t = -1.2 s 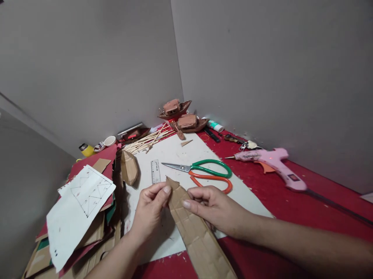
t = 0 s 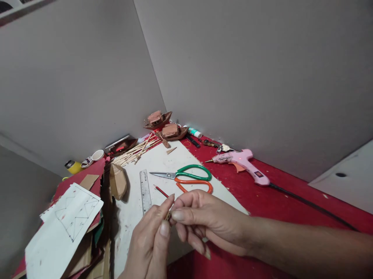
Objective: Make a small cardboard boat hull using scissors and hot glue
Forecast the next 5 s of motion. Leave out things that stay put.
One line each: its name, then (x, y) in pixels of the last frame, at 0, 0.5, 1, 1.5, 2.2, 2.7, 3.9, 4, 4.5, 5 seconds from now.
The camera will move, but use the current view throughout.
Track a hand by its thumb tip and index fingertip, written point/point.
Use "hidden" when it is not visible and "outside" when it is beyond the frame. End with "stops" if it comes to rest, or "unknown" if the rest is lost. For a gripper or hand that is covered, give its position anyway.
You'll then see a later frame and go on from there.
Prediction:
leaf-shaped brown cardboard piece: (168, 219) (170, 219) (172, 217) (173, 215) (169, 253) (168, 256) (161, 206) (161, 199) (148, 197) (151, 201)
left hand: (166, 220)/(173, 198) (169, 223)/(173, 197) (170, 221)/(173, 196) (173, 219)/(175, 194) (169, 202)/(186, 227) (168, 204)/(187, 228) (159, 192)/(165, 188) (164, 195)/(171, 193) (148, 194)/(157, 189) (148, 195)/(159, 194)
right hand: (171, 214)/(177, 229) (173, 212)/(175, 223) (175, 209)/(178, 220) (177, 210)/(181, 215) (176, 204)/(172, 208) (178, 204)/(173, 208) (162, 215)/(176, 224) (163, 205)/(177, 216) (169, 244)/(165, 245) (174, 245)/(172, 253)

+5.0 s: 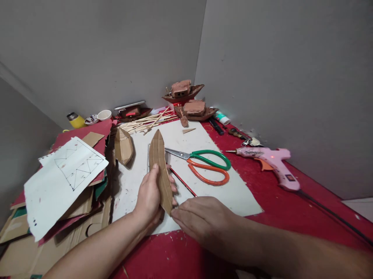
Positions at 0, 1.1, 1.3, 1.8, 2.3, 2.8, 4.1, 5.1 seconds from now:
leaf-shaped brown cardboard piece: (161, 172) (160, 174) (160, 174) (162, 174) (168, 175) (169, 176) (178, 181) (200, 163)
left hand: (158, 165)/(170, 167) (155, 165)/(169, 168) (155, 165)/(169, 168) (157, 165)/(170, 170) (166, 166)/(178, 175) (166, 166)/(178, 176) (175, 173)/(188, 182) (194, 188)/(191, 183)
right hand: (181, 218)/(176, 224) (181, 220)/(177, 227) (183, 220)/(178, 228) (178, 219)/(182, 232) (181, 217)/(186, 231) (179, 218)/(177, 224) (184, 197)/(186, 205) (188, 188)/(191, 191)

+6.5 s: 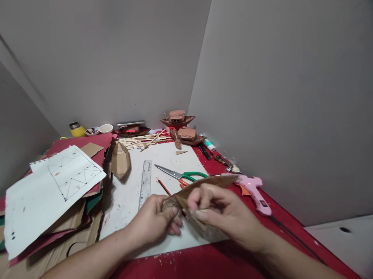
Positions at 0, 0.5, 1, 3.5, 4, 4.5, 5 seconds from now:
leaf-shaped brown cardboard piece: (189, 195) (181, 196) (176, 199) (167, 201) (172, 208) (187, 189) (183, 194)
left hand: (186, 207)/(181, 218) (189, 205)/(189, 214) (182, 198)/(181, 206) (169, 185)/(171, 181) (176, 194)/(170, 187) (175, 204)/(176, 200) (174, 204)/(174, 199)
right hand: (194, 212)/(209, 219) (192, 219)/(201, 220) (221, 176)/(225, 182) (118, 236)/(106, 224) (175, 197)/(179, 200) (191, 192)/(194, 194) (185, 199)/(184, 207)

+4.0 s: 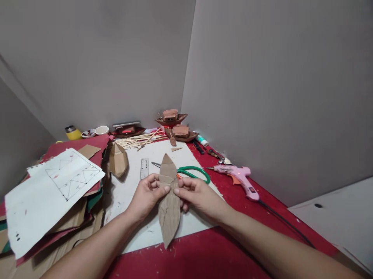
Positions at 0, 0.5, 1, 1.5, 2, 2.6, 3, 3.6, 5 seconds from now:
leaf-shaped brown cardboard piece: (169, 200) (182, 181) (179, 187) (179, 190) (180, 188) (177, 189) (180, 193) (179, 197) (200, 218)
left hand: (172, 186)/(167, 181) (172, 196)/(173, 192) (171, 197)/(171, 192) (170, 201)/(174, 200) (168, 198)/(170, 204) (170, 201)/(172, 205) (169, 201)/(170, 206) (154, 176)/(153, 180) (168, 180)/(162, 198)
right hand: (171, 189)/(176, 192) (186, 183)/(188, 186) (181, 191)/(180, 198) (179, 194)/(181, 204) (179, 195)/(179, 202) (179, 198)/(178, 201) (179, 202)/(178, 209) (186, 210)/(186, 209) (183, 204)/(181, 207)

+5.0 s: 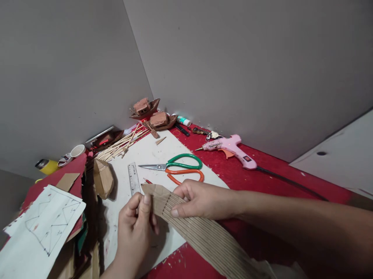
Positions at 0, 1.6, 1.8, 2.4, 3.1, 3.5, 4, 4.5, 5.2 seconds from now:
leaf-shaped brown cardboard piece: (195, 229) (182, 204) (180, 194) (177, 196) (157, 231) (159, 236) (155, 250) (158, 254) (155, 251)
left hand: (149, 194)/(150, 217) (125, 209)/(127, 199) (178, 207)/(175, 213) (178, 214)/(174, 225) (157, 193)/(161, 197) (165, 197)/(168, 201) (164, 207)/(168, 212) (165, 213)/(168, 217) (163, 210)/(168, 216)
right hand: (172, 218)/(173, 220) (167, 185)/(168, 189) (171, 177)/(174, 182) (171, 183)/(171, 185) (164, 192)/(167, 197) (167, 203)/(168, 200) (172, 213)/(173, 219) (171, 212)/(175, 216) (172, 214)/(174, 219)

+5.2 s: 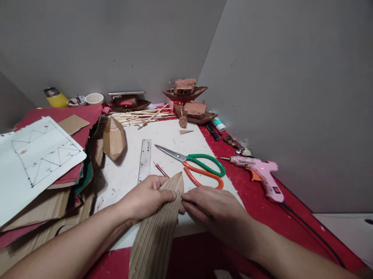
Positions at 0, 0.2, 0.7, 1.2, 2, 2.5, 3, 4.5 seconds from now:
leaf-shaped brown cardboard piece: (158, 229) (156, 233) (165, 226) (169, 221) (181, 220) (175, 218) (169, 214) (154, 166)
left hand: (185, 196)/(186, 204) (182, 205)/(186, 214) (190, 197)/(189, 199) (192, 194)/(194, 197) (196, 191)/(199, 191) (186, 181)/(186, 189) (177, 170)/(172, 175) (190, 185)/(191, 197)
right hand: (187, 203)/(184, 208) (191, 209)/(183, 219) (194, 184)/(192, 189) (188, 194)/(193, 198) (188, 185)/(187, 180) (189, 184)/(193, 187) (196, 175)/(200, 183) (203, 171)/(205, 174)

